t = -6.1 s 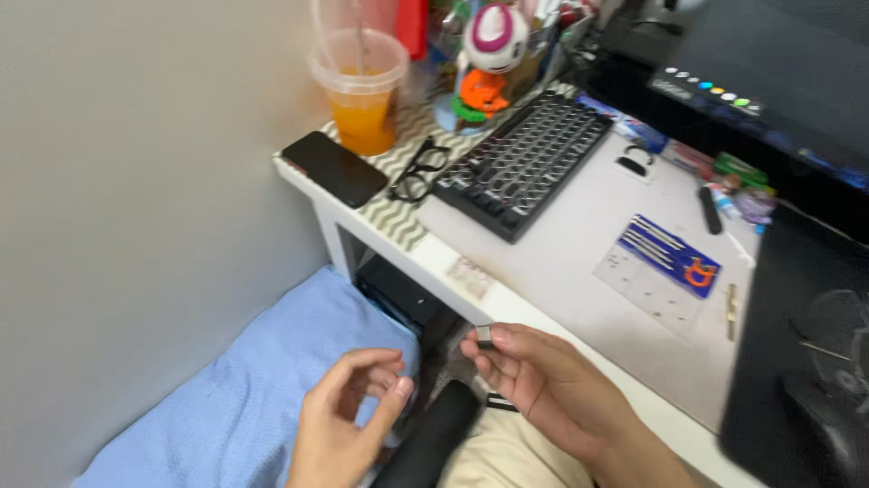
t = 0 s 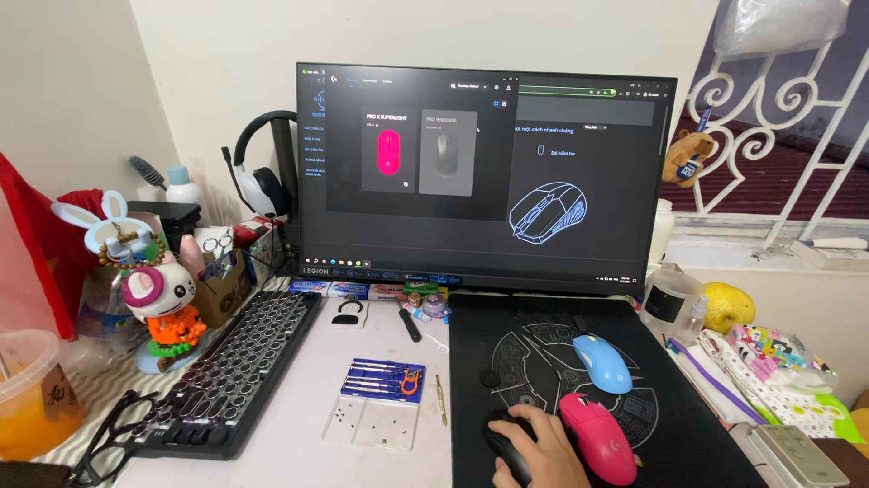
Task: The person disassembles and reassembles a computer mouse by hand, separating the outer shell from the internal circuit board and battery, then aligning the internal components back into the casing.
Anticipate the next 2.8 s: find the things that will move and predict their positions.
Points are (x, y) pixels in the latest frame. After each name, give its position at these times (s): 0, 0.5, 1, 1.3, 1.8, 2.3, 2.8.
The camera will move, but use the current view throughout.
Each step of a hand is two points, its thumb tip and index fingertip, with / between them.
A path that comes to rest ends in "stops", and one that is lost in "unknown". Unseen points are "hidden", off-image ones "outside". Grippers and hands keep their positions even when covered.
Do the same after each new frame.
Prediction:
black wireless mouse: (512, 445) (514, 446) (529, 431) (530, 438) (525, 463) (512, 459) (514, 459)
right hand: (503, 462)/(493, 424) (504, 462)/(493, 425) (522, 432)/(520, 405) (548, 417)/(520, 398) (548, 437)/(517, 412) (530, 449)/(513, 412) (532, 461)/(514, 409)

